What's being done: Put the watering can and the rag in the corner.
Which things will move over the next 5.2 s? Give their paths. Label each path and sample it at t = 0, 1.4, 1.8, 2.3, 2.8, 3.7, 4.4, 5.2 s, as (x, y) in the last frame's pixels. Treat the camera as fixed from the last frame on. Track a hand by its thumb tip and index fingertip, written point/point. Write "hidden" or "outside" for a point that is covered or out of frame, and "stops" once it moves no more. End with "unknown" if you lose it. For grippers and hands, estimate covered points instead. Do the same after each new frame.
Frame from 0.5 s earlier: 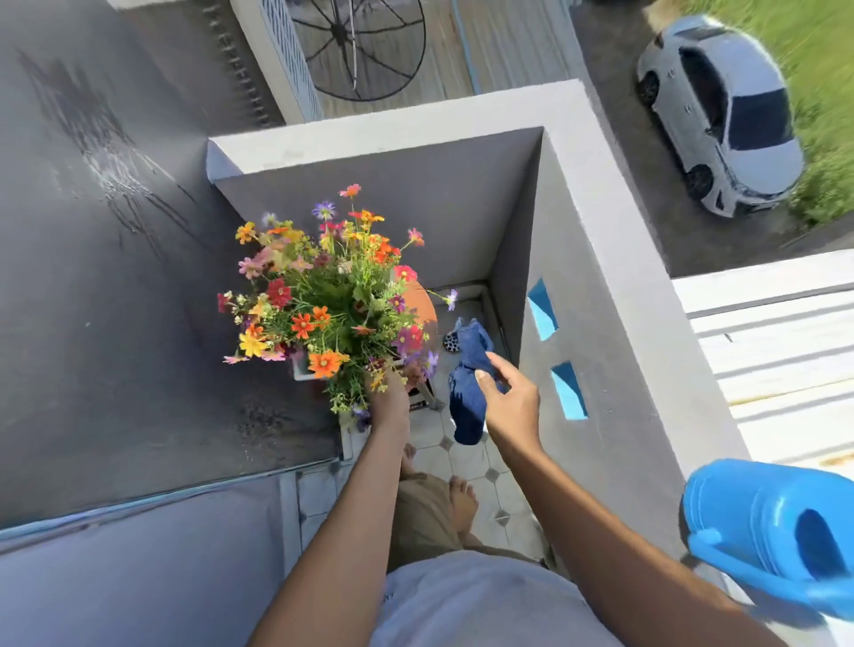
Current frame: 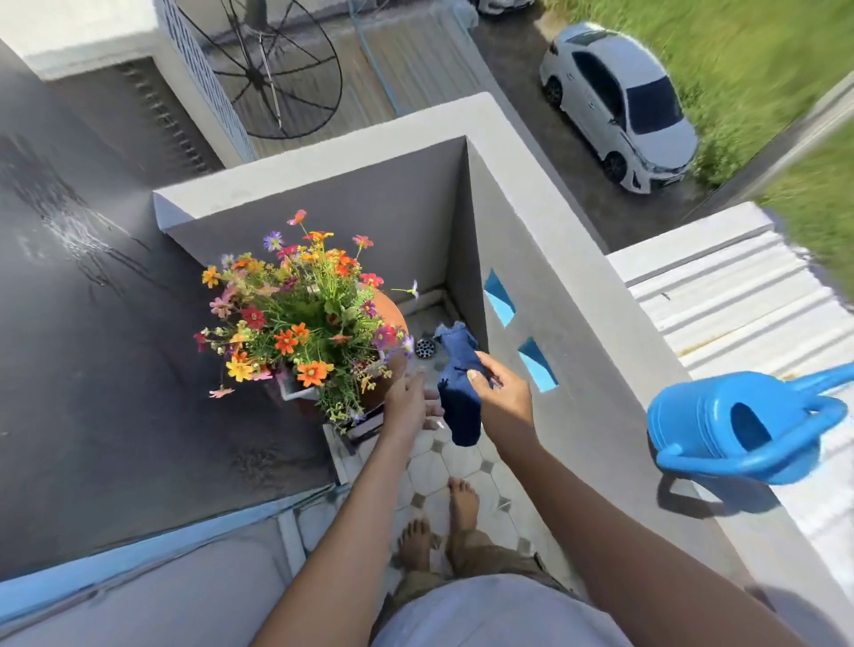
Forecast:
blue watering can: (734, 427) (812, 456) (828, 445) (677, 383) (503, 336) (443, 352) stops
dark blue rag: (460, 383) outside outside (820, 404) (577, 345) (488, 374) (454, 359) (433, 334)
left hand: (424, 370)/(430, 382) outside (842, 385)/outside (653, 321)/(670, 363) (491, 312)/(492, 348) (444, 350)/(436, 357) (433, 335)/(444, 348) (437, 352)/(423, 334)
right hand: (473, 373)/(473, 356) outside outside outside (573, 363)/(578, 332) (492, 382)/(493, 371) (466, 361)/(459, 345) (449, 347)/(444, 335)

